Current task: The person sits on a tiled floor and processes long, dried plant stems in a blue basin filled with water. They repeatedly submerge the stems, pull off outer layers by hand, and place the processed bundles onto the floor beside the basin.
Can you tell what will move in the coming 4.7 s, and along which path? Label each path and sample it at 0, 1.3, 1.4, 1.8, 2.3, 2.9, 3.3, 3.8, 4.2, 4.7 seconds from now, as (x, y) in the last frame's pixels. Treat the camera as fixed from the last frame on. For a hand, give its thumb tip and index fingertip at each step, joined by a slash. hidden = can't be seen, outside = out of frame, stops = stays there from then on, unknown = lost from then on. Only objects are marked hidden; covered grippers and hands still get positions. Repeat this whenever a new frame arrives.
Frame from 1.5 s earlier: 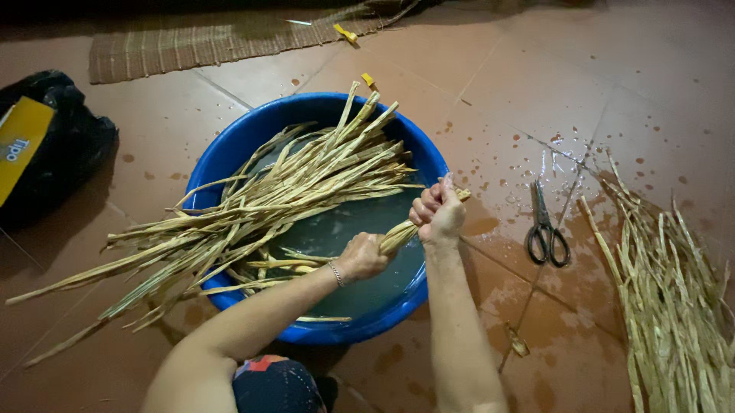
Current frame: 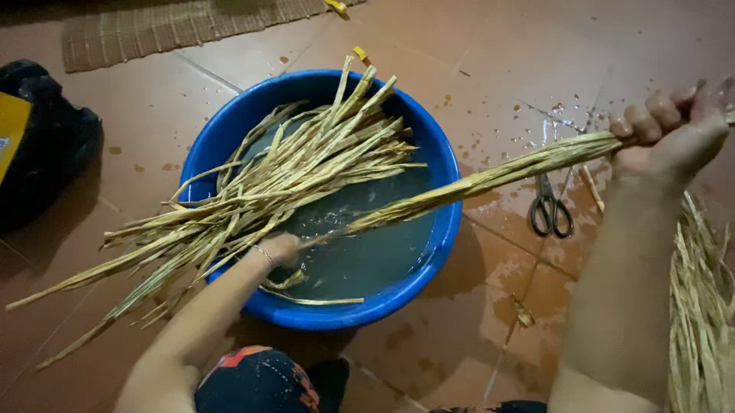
bundle of wet plant stems: (448, 194) (501, 221) (499, 230) outside (719, 321) (706, 301) hidden hidden hidden hidden
long broad plant stem: hidden hidden hidden hidden hidden hidden hidden (280, 197) (266, 258) (265, 267)
left hand: (294, 258)/(294, 255) (359, 247)/(363, 236) (363, 239)/(360, 238) (616, 107)/(674, 58) (435, 246)/(471, 228) (348, 238)/(351, 227) (317, 184)/(316, 182) (331, 181)/(332, 176) (364, 238)/(362, 245) (384, 219)/(383, 232)
right hand: (720, 91)/(685, 105) outside outside outside outside outside (510, 259)/(513, 250) (373, 252)/(377, 239) (378, 205)/(377, 203) (391, 201)/(385, 205)

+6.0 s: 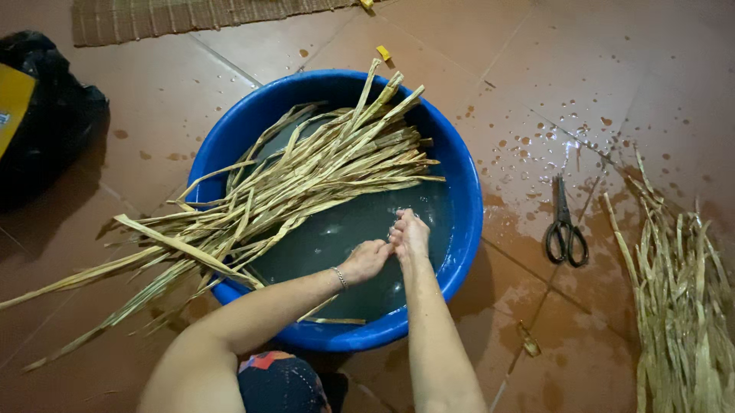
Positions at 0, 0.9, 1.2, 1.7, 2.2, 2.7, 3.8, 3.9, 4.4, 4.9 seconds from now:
long broad plant stem: (253, 282) (257, 277) (271, 280) (260, 298) (389, 250) (378, 247) (355, 306) (355, 309) (359, 311) (358, 294)
thin plant stem: hidden hidden hidden hidden hidden hidden (338, 248) (339, 254) (337, 259) (345, 266)
left hand: (393, 246)/(387, 254) (394, 253)/(393, 254) (383, 270)/(384, 269) (357, 245)/(357, 256) (387, 253)/(383, 261) (337, 260)/(343, 259) (388, 223)/(386, 227) (386, 240)/(386, 242) (397, 226)/(391, 234) (339, 270)/(333, 279)
right hand: (406, 208)/(399, 214) (409, 210)/(407, 216) (419, 209)/(415, 210) (414, 198)/(406, 198) (480, 181)/(471, 182) (526, 191)/(509, 185) (419, 206)/(413, 209) (414, 206)/(412, 208) (402, 207)/(397, 210) (433, 206)/(429, 208)

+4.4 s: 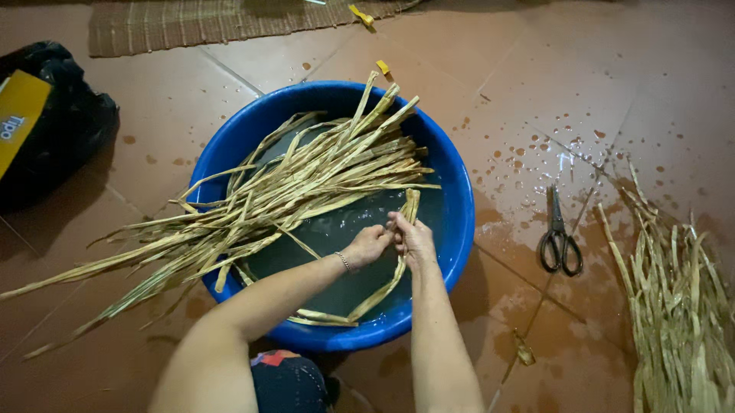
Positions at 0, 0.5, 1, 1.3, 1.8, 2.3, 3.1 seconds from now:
long broad plant stem: (354, 317) (354, 300) (356, 314) (354, 313) (350, 313) (349, 320) (351, 310)
thin plant stem: (333, 265) (342, 272) (344, 279) (347, 279) (303, 279) (320, 294) (284, 282)
pale plant stem: hidden hidden hidden (358, 191) (368, 256) (353, 268) (364, 271)
left hand: (394, 233)/(388, 241) (335, 276)/(329, 284) (329, 252)/(325, 250) (366, 192)/(368, 182) (366, 260)/(362, 256) (390, 225)/(390, 232) (354, 274)/(352, 284)
right hand: (399, 215)/(394, 218) (430, 215)/(426, 216) (426, 214)/(417, 221) (427, 218)/(421, 222) (421, 218)/(416, 217) (400, 214)/(394, 210) (417, 217)/(413, 218)

